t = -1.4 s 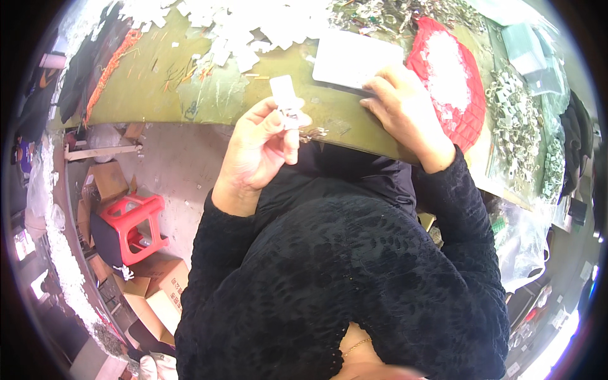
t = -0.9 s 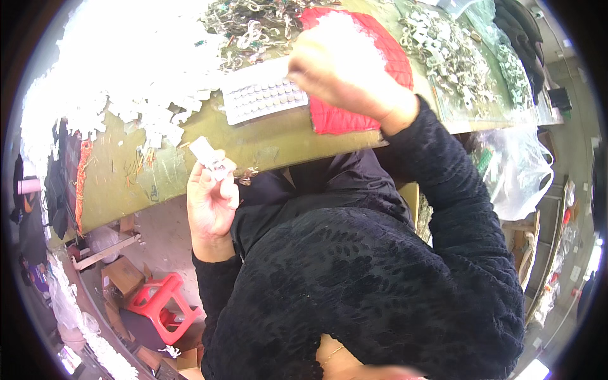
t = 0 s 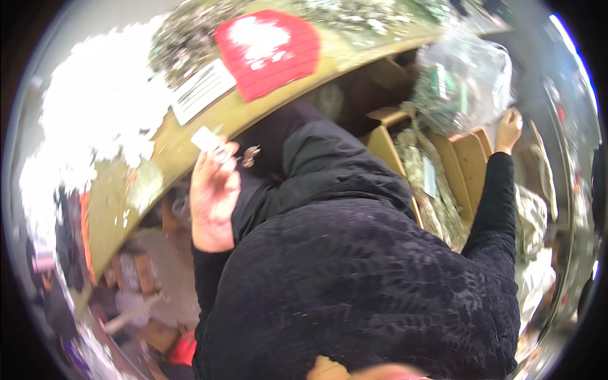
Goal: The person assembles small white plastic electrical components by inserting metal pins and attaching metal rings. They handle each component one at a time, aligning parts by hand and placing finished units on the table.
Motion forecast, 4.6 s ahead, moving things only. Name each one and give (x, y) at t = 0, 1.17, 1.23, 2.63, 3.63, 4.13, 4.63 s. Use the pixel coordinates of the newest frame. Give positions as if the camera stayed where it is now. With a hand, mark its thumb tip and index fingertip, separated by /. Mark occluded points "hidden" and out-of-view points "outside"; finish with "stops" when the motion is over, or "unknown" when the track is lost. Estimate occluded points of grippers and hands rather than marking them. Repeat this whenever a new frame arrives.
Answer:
white plastic battery housing with LED wire: (213, 147) (211, 120) (210, 119) (211, 118) (222, 124) (214, 122) (215, 122)
left hand: (210, 159)/(219, 138) (207, 131)/(219, 120) (206, 128)/(218, 118) (204, 125)/(216, 115) (215, 132)/(226, 124) (206, 130)/(220, 120) unknown
right hand: (506, 110)/(508, 106) (230, 90)/(229, 86) (232, 88)/(231, 83) (232, 83)/(230, 80) (227, 106)/(228, 101) (226, 87)/(226, 83) (228, 87)/(225, 84)

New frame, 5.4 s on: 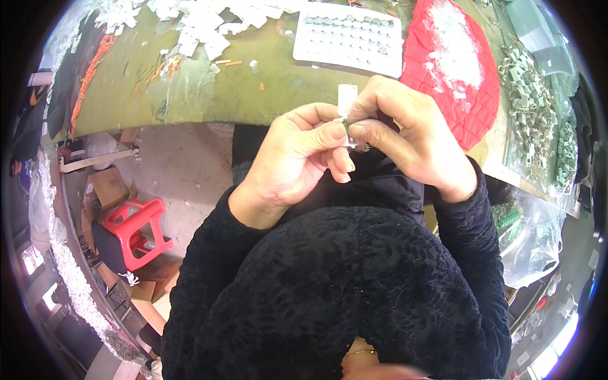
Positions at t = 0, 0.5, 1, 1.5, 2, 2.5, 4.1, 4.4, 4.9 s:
white plastic battery housing with LED wire: (348, 114) (349, 137) (348, 151) (363, 145) (365, 148) (382, 152) (336, 167) (283, 167) (260, 158)
small clear plastic tab: hidden hidden hidden hidden hidden hidden (467, 78) (253, 69) hidden
left hand: (334, 119)/(347, 119) (338, 146)/(354, 136) (337, 126)/(349, 128) (364, 157)/(371, 131) (352, 137)/(374, 130) (369, 139)/(387, 138) (324, 157)/(344, 153) (266, 163)/(290, 153) (244, 153)/(266, 146)
right hand: (362, 128)/(360, 119) (360, 139)/(352, 122) (369, 167)/(361, 138) (379, 176)/(380, 142) (448, 139)/(452, 123) (473, 108)/(474, 102) (462, 76)/(459, 62) (280, 79)/(282, 76) (242, 112)/(248, 92)

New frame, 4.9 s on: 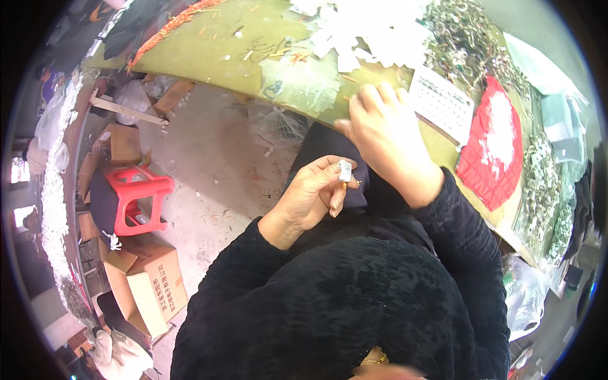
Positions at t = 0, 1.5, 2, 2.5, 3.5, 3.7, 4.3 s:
white plastic battery housing with LED wire: (345, 171) (334, 169) (337, 172) (299, 173) (332, 190) stops
left hand: (336, 162)/(351, 164) (322, 159)/(338, 161) (326, 161)/(338, 167) (280, 167)/(299, 162) (322, 182)/(336, 182) stops
right hand: (345, 126)/(359, 113) (350, 168)/(349, 162) (349, 177)/(353, 172) (356, 201)/(357, 200) (351, 198)/(350, 193) (351, 199)/(350, 194) (349, 201)/(354, 197)

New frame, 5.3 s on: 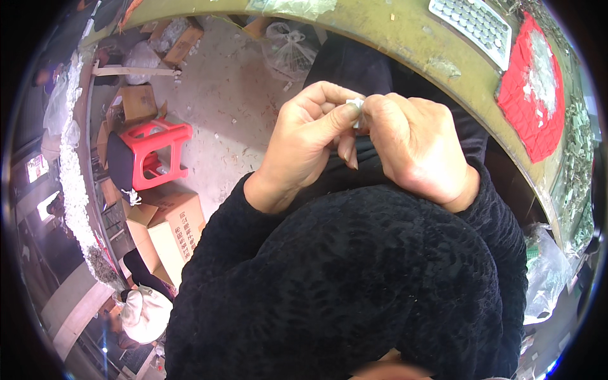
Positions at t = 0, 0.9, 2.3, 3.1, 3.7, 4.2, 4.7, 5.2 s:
white plastic battery housing with LED wire: (356, 111) (357, 115) (365, 125) (361, 123) (353, 127) (356, 131) (340, 128) (413, 140)
left hand: (350, 104)/(358, 104) (340, 97)/(361, 106) (353, 111)/(365, 112) (348, 106)/(362, 115) (350, 114)/(356, 119) (351, 119)/(358, 122) (316, 112)/(347, 115) (400, 117)/(413, 123)
right hand: (370, 127)/(378, 119) (375, 121)/(379, 111) (385, 126)/(381, 113) (382, 138)/(384, 130) (371, 149)/(373, 139) (375, 151)/(376, 142) (434, 139)/(439, 142) (504, 179)/(506, 184)

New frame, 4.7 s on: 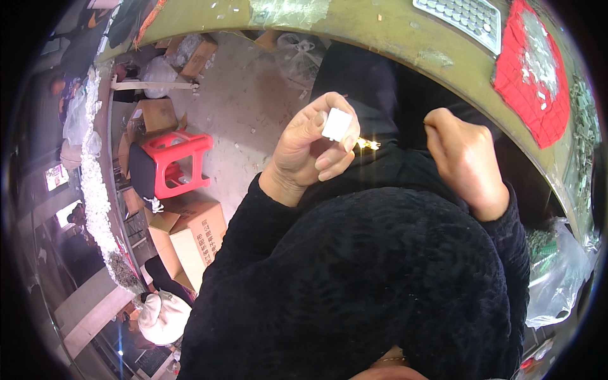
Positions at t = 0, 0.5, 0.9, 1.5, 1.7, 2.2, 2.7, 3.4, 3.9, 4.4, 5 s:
white plastic battery housing with LED wire: (337, 124) (409, 131) (435, 128) (453, 120) (461, 114) (483, 91) (482, 90) (484, 94) (487, 101) (486, 107) (479, 108)
left hand: (314, 111)/(344, 112) (391, 109)/(409, 115) (426, 114)/(437, 113) (448, 108)/(457, 113) (455, 102)/(463, 107) (473, 70)/(485, 87) (473, 70)/(483, 82) (472, 71)/(479, 86) (477, 77)/(483, 94) (480, 88)/(482, 99) (473, 91)/(476, 101)
right hand: (434, 131)/(439, 133) (514, 170)/(517, 174) (546, 126)/(547, 127) (538, 84)/(535, 77) (539, 81)/(538, 73) (502, 90)/(501, 85) (501, 101)/(497, 93) (501, 106)/(510, 107) (501, 116)/(508, 112) (493, 124)/(507, 123) (490, 120)/(502, 122)

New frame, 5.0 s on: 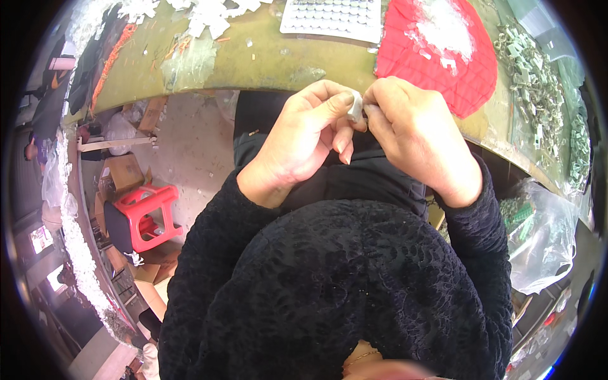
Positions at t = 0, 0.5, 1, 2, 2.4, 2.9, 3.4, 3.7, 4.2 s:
left hand: (343, 92)/(353, 100) (345, 95)/(354, 105) (343, 93)/(351, 105) (358, 85)/(362, 96) (218, 23)/(207, 23) (243, 65)/(233, 74) (244, 51)/(258, 47) (249, 54)/(257, 54) (249, 55)/(254, 50)
right hand: (371, 113)/(385, 109) (374, 115)/(379, 111) (370, 110)/(372, 103) (366, 121)/(370, 89) unknown

